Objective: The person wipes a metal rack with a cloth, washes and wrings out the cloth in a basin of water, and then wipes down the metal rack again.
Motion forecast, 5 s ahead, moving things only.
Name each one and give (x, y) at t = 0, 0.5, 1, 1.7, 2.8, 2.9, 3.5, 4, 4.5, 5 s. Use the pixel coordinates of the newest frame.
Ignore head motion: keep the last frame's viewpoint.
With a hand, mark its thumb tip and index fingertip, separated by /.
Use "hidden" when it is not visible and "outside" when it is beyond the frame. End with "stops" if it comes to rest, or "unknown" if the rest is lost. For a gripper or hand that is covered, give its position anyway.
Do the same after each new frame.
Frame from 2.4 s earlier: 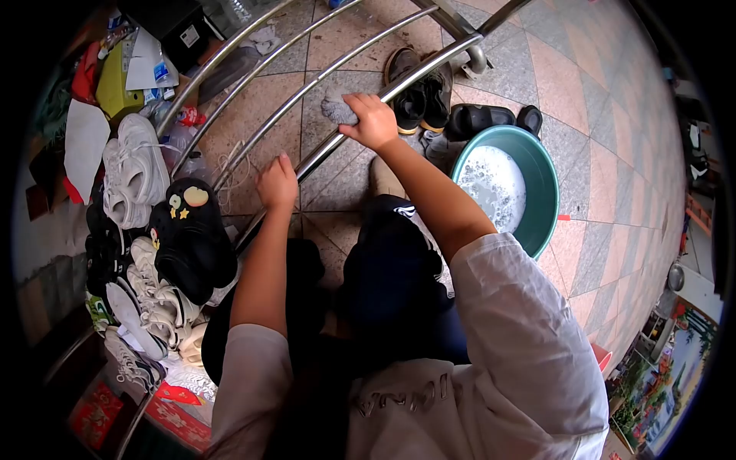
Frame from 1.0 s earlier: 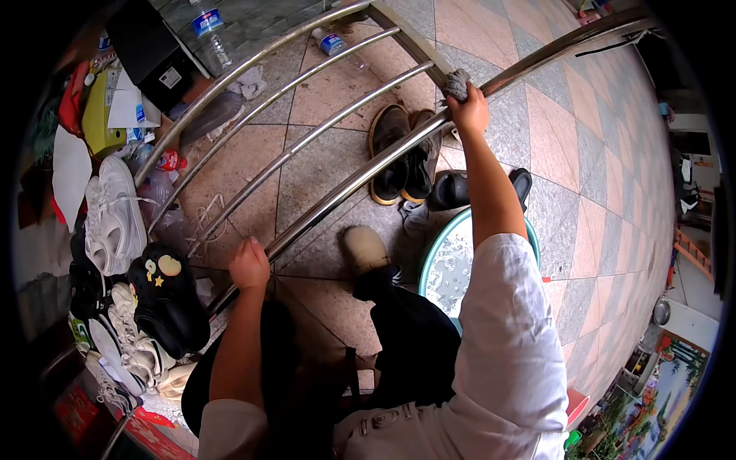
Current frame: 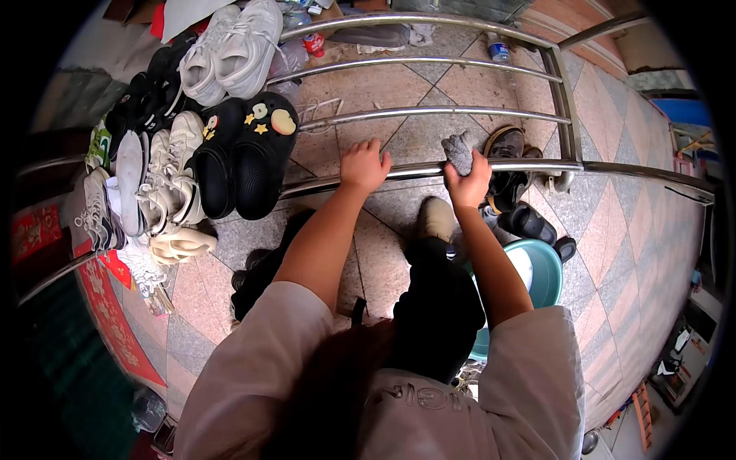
grey cleaning cloth: (459, 152) (424, 138) (295, 102) (378, 94) (357, 101) (357, 99) (350, 101) (357, 99) stops
black slide sandal with orange logo: (129, 103) (129, 103) (129, 103) (129, 103) (129, 103) (129, 103) (129, 103) (129, 103) (105, 120) (120, 113)
black slide sandal: hidden hidden hidden hidden (113, 119) (113, 119) (113, 119) (116, 112) (123, 108) (123, 108)
black clog with charms: (263, 155) (255, 143) (262, 153) (257, 143) (258, 139) (258, 150) stops
left hand: (383, 153)/(376, 149) (294, 129)/(286, 90) (284, 128)/(272, 87) (290, 122)/(288, 95) (265, 150)/(267, 134) (215, 142)/(215, 132) (116, 127)/(111, 124) (120, 131)/(115, 114) (126, 157)/(124, 143) (116, 127)/(118, 126)
right hand: (447, 164)/(473, 148) (418, 152)/(445, 124) (298, 129)/(294, 102) (374, 111)/(385, 82) (360, 117)/(365, 86) (358, 117)/(364, 85) (339, 108)/(365, 85) (349, 101)/(373, 90) (355, 100)/(378, 91) (356, 98)/(378, 91)

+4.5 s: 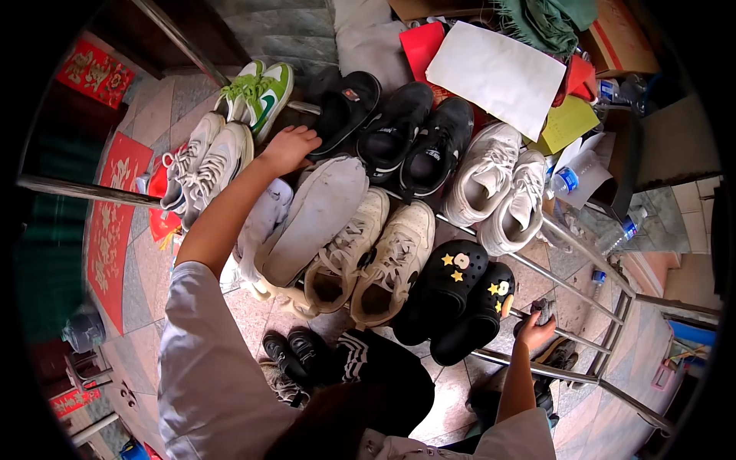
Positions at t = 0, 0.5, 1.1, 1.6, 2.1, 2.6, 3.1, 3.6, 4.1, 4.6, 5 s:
black slide sandal: (323, 84) (323, 84) (329, 75) (330, 86) (325, 86) (309, 71) (289, 115) (300, 113) (305, 120) stops
black Nike sneaker: (394, 130) (394, 130) (394, 130) (394, 130) (394, 130) (394, 130) (394, 130) (394, 130) (403, 114) (402, 131) (393, 124)
left hand: (304, 164)/(316, 147) (318, 115)/(318, 113) (344, 85)/(316, 62) (346, 93)/(319, 75) (328, 85)/(330, 73) (299, 66)/(285, 46) (277, 135)/(251, 132) (325, 124)/(313, 100) (406, 122)/(411, 85) (389, 184)/(391, 166) (467, 138)/(473, 103)

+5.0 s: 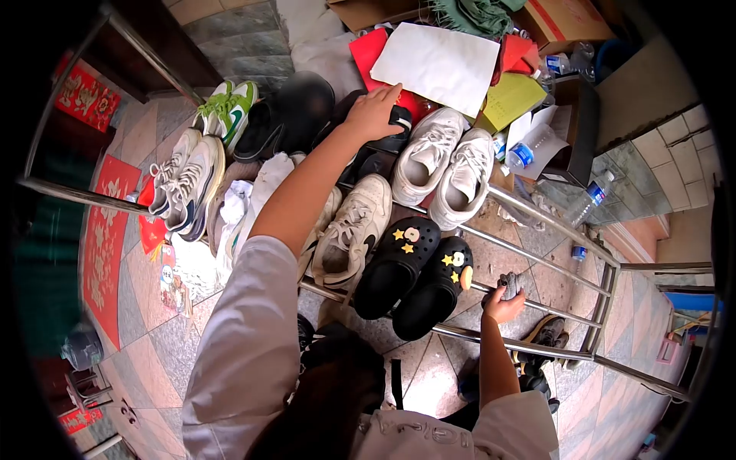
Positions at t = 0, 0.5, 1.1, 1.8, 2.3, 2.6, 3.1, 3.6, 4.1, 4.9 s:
grey cleaning cloth: (508, 285) (510, 285) (511, 285) (495, 283) (558, 302) (552, 304) (572, 309) (537, 296) (584, 308) (603, 317)
left hand: (399, 122)/(399, 90) (384, 178)/(378, 165) (393, 176)/(386, 149) (480, 315)/(480, 307) (508, 293)/(510, 284) (512, 278)/(508, 273) stops
right hand: (504, 285)/(522, 289) (503, 284)/(522, 288) (503, 285)/(522, 287) (484, 293)/(507, 280) (551, 307)/(566, 299) (544, 307)/(560, 304) (566, 309)/(580, 308) (529, 305)/(546, 297) (576, 310)/(586, 311) (599, 319)/(607, 320)

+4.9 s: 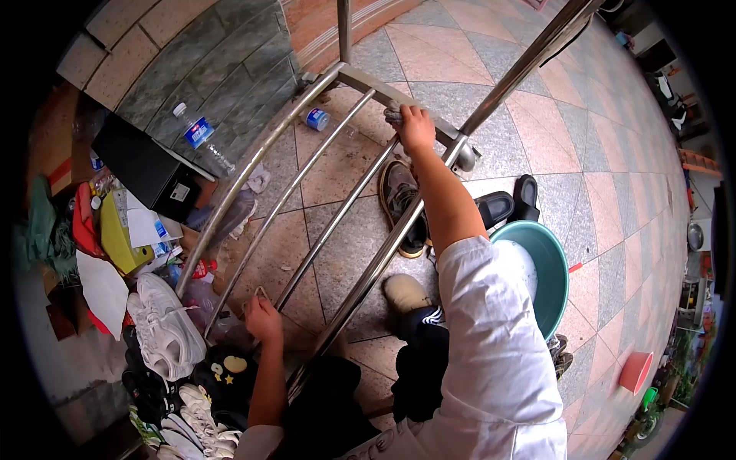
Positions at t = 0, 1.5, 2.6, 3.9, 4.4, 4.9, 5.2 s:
grey cleaning cloth: (394, 115) (401, 123) (335, 225) (334, 222) (324, 239) (324, 232) (349, 163)
left hand: (261, 297)/(260, 299) (265, 298)/(265, 300) (266, 298)/(267, 304) (257, 301)/(245, 294) (256, 300)/(247, 293) (258, 300)/(254, 295) (264, 298)/(256, 290)
right hand: (395, 123)/(402, 108) (403, 133)/(412, 117) (302, 243)/(304, 234) (317, 220)/(319, 214) (286, 260)/(294, 248) (309, 237)/(311, 227) (355, 169)/(359, 157)

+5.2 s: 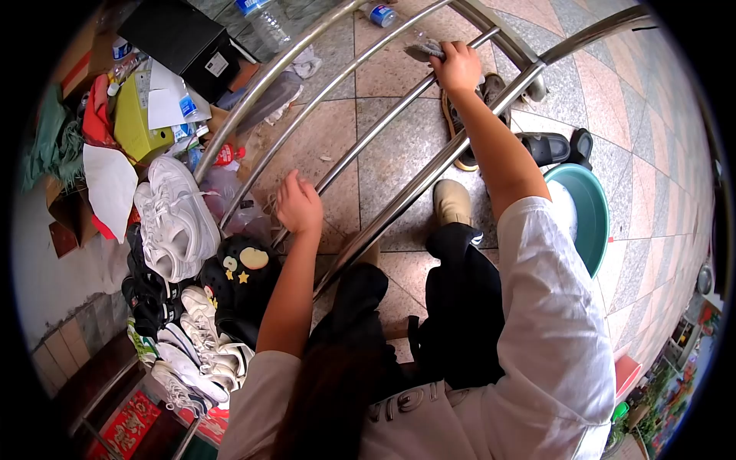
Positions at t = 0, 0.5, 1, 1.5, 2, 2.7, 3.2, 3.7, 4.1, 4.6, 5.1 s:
grey cleaning cloth: (427, 51) (350, 136) (416, 80) (404, 82) (471, 37) (379, 107) (325, 164) (285, 223) (294, 207) (414, 81) (473, 34)
left hand: (303, 180)/(295, 170) (317, 178)/(300, 158) (319, 178)/(303, 160) (315, 177)/(298, 163) (315, 176)/(297, 162) (287, 188)/(262, 175) (220, 223)/(206, 210) (219, 226)/(213, 213) (256, 214)/(254, 203) (290, 198)/(280, 189) (310, 160)/(306, 151)
right hand: (432, 58)/(440, 46) (359, 137)/(375, 120) (415, 81)/(442, 93) (402, 81)/(405, 88) (465, 31)/(465, 37) (377, 108)/(383, 118) (317, 172)/(330, 181) (236, 222)/(247, 214) (274, 220)/(288, 216) (410, 74)/(413, 85) (472, 25)/(470, 29)

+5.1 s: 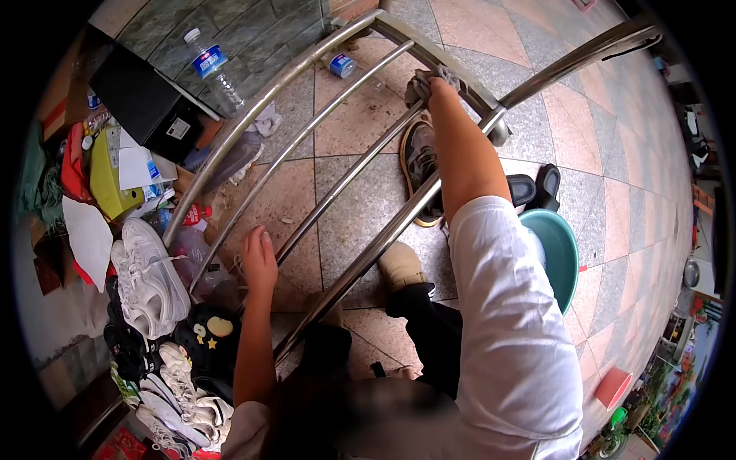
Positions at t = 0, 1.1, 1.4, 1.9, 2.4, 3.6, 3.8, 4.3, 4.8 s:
grey cleaning cloth: (430, 84) (556, 299) (537, 301) (518, 292) (503, 274) (501, 269) (493, 269) (493, 268) (480, 268)
left hand: (265, 236)/(261, 226) (368, 281)/(361, 252) (509, 309)/(506, 289) (497, 271)/(512, 252) stops
right hand: (429, 74)/(427, 78) (593, 308)/(568, 283) (558, 304)/(534, 298) (508, 298)/(527, 288) (517, 288)/(517, 292) (490, 282)/(508, 270) (493, 266)/(501, 261) (498, 268)/(500, 263) (488, 262)/(489, 261)

